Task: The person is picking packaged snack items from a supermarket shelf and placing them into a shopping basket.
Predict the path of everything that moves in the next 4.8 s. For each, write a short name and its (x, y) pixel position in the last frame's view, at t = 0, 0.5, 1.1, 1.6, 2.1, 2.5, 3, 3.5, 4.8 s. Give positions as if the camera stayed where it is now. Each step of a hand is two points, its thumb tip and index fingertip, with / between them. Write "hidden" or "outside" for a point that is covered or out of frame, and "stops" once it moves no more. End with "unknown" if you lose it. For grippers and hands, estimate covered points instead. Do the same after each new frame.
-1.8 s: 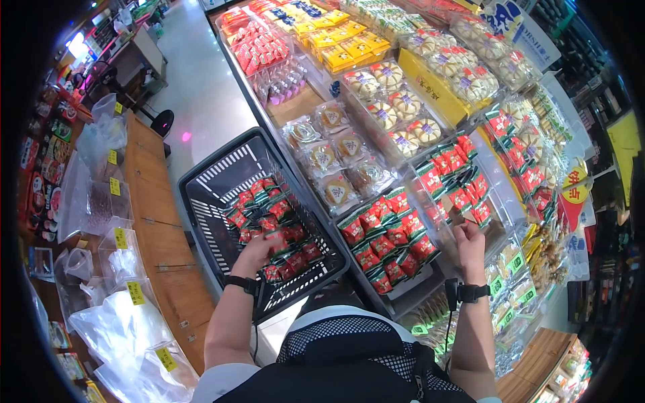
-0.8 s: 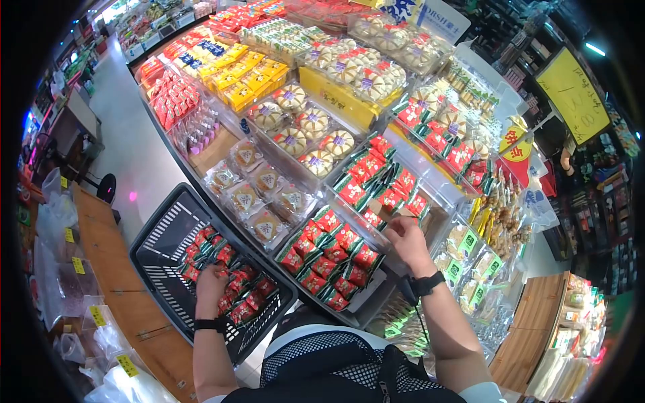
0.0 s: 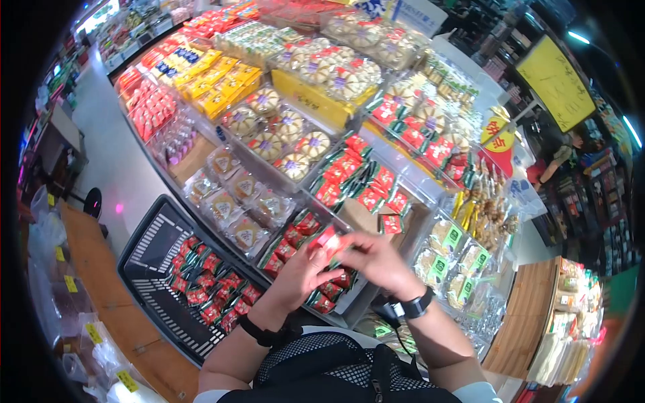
red and green snack packet: (328, 243) (307, 265) (315, 260) (319, 265) (182, 261) (229, 325) (230, 332) hidden hidden
red and green snack packet: (390, 224) (389, 221) (377, 224) (322, 248) (177, 259) (225, 322) (228, 330) hidden hidden
red and green snack packet: hidden hidden hidden (369, 199) (369, 199) (369, 199) (369, 199) (369, 199) (359, 246)
left hand: (320, 249)/(330, 237) (299, 255)/(310, 248) (306, 253)/(314, 242) (322, 261)/(324, 243) (183, 258)/(180, 252) (228, 325)/(222, 314) (226, 334)/(224, 321) (223, 313)/(223, 308) (353, 247)/(363, 243)
right hand: (340, 254)/(337, 245) (385, 227)/(387, 208) (381, 225)/(384, 220) (340, 245)/(340, 242) (374, 239)/(377, 241) (375, 233)/(376, 238) (377, 233)/(378, 236) (374, 235)/(376, 236) (358, 261)/(365, 238)

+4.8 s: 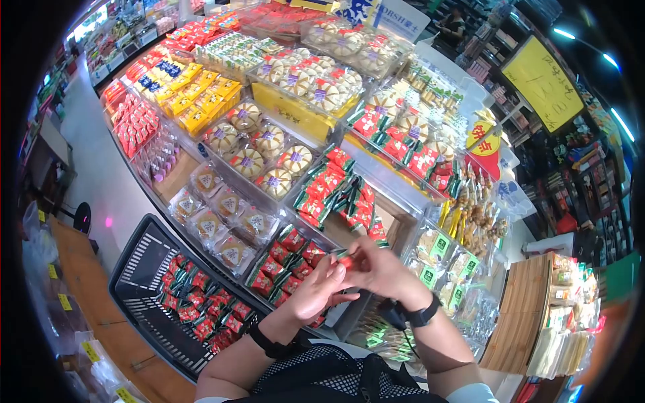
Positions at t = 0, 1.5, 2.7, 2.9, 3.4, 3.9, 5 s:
red and green snack packet: (344, 262) (286, 276) (201, 283) hidden hidden hidden hidden
red and green snack packet: hidden (342, 219) (342, 219) (342, 219) (363, 205) (318, 263) (293, 269)
left hand: (336, 265)/(348, 260) (294, 274)/(301, 264) (213, 287)/(196, 282) (192, 271)/(181, 264) (293, 267)/(293, 259) (314, 253)/(323, 245) (300, 260)/(306, 251)
right hand: (342, 278)/(348, 255) (313, 290)/(308, 281) (364, 249)/(368, 248) (366, 242)/(371, 238) (364, 215)/(366, 192) (334, 245)/(343, 221) (315, 281)/(321, 254)

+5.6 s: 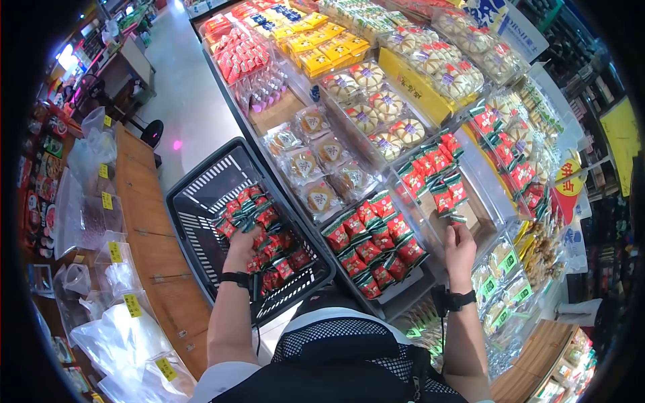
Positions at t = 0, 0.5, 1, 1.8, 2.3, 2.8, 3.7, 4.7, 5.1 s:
red and green snack packet: (442, 200) (442, 200) (442, 200) (444, 200) (406, 228) (393, 234) (377, 235) (241, 244) hidden
red and green snack packet: (457, 190) (457, 190) (457, 190) (457, 190) (457, 190) (451, 187) (383, 234) (243, 242) hidden
left hand: (258, 226)/(256, 225) (269, 246)/(258, 239) (278, 188)/(275, 180) (395, 228)/(397, 223) (400, 217)/(415, 214) (388, 224)/(401, 220) (379, 237)/(380, 223) (256, 253)/(249, 249) (249, 211)/(245, 203)
right hand: (451, 227)/(453, 229) (451, 228)/(452, 230) (448, 230)/(450, 230) (443, 207)/(448, 193) (440, 214)/(444, 206) (453, 202)/(464, 189) (402, 250)/(413, 228) (451, 234)/(452, 233) (451, 234)/(456, 230)

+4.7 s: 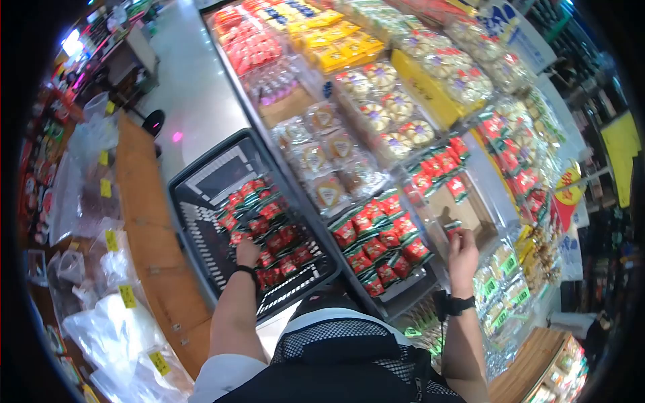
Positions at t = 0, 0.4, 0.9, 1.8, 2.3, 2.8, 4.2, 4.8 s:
red and green snack packet: (453, 230) (455, 231) (452, 238) (407, 237) (412, 240) (406, 230) (242, 238) hidden
red and green snack packet: (457, 187) (457, 187) (457, 187) (456, 186) (450, 193) (444, 200) (244, 237) hidden
left hand: (257, 247)/(250, 243) (254, 203)/(250, 195) (395, 220)/(400, 216) (416, 236)/(421, 227) (414, 226)/(423, 226) (401, 213)/(414, 213) (249, 255)/(240, 248) (364, 170)/(365, 157)
right hand: (457, 234)/(457, 233) (456, 234)/(461, 231) (450, 236)/(463, 211) (451, 202)/(457, 185) (444, 209)/(461, 192) (445, 218)/(457, 208) (457, 232)/(459, 235) (458, 232)/(459, 235)

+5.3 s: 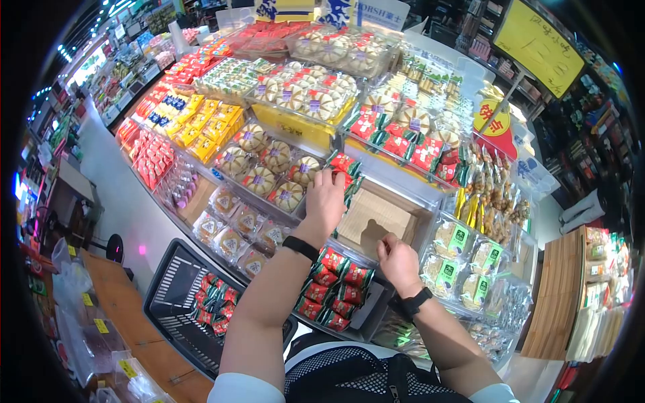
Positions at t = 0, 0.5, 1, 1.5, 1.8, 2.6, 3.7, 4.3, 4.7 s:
bunch of red and green snack packets: (338, 182) (336, 187) (351, 223) (349, 232) (366, 249) (302, 251) (221, 284) hidden hidden
red and green snack packet: hidden (341, 188) (368, 236) (388, 240) (382, 248) (310, 253) (222, 284) hidden hidden
left hand: (343, 206)/(340, 178) (336, 196)/(335, 178) (356, 230)/(351, 215) (342, 240)/(347, 227) (378, 277)/(370, 238) (299, 259)/(287, 240) (235, 287)/(220, 281) (184, 304)/(180, 299) outside
right hand: (380, 243)/(385, 245) (381, 243)/(386, 246) (362, 256)/(378, 227) (388, 254)/(386, 233) (377, 261)/(375, 239) (373, 249)/(379, 231) (377, 241)/(381, 242) stops

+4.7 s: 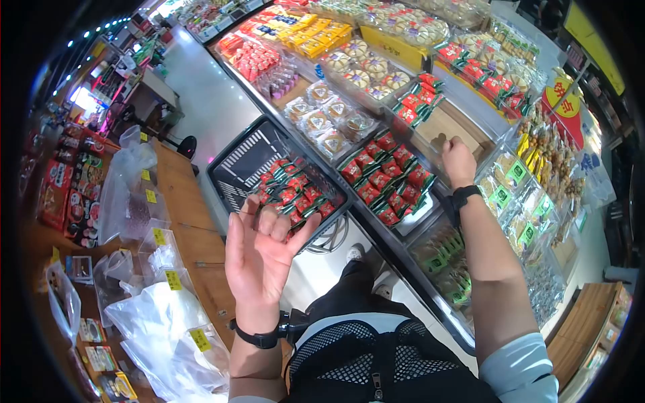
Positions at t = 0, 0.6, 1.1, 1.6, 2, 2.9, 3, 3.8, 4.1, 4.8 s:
bunch of red and green snack packets: (429, 81) (429, 81) (429, 81) (429, 81) (423, 76) (371, 127) (362, 126) (278, 184) (288, 191) hidden
left hand: (235, 213)/(255, 198) (224, 220)/(173, 167) (178, 343)/(112, 230) (293, 282)/(228, 127) (390, 184)/(399, 173) (375, 125)/(393, 130) (366, 124)/(385, 127) (284, 181)/(280, 184) (294, 190)/(280, 193) (297, 181)/(290, 174)
right hand: (447, 140)/(450, 145) (446, 143)/(451, 147) (443, 148)/(447, 152) (442, 136)/(447, 138) (429, 84)/(430, 77) (387, 138)/(382, 111) (383, 140)/(374, 111) (389, 128)/(385, 118) (384, 125)/(380, 116) (416, 106)/(428, 88)

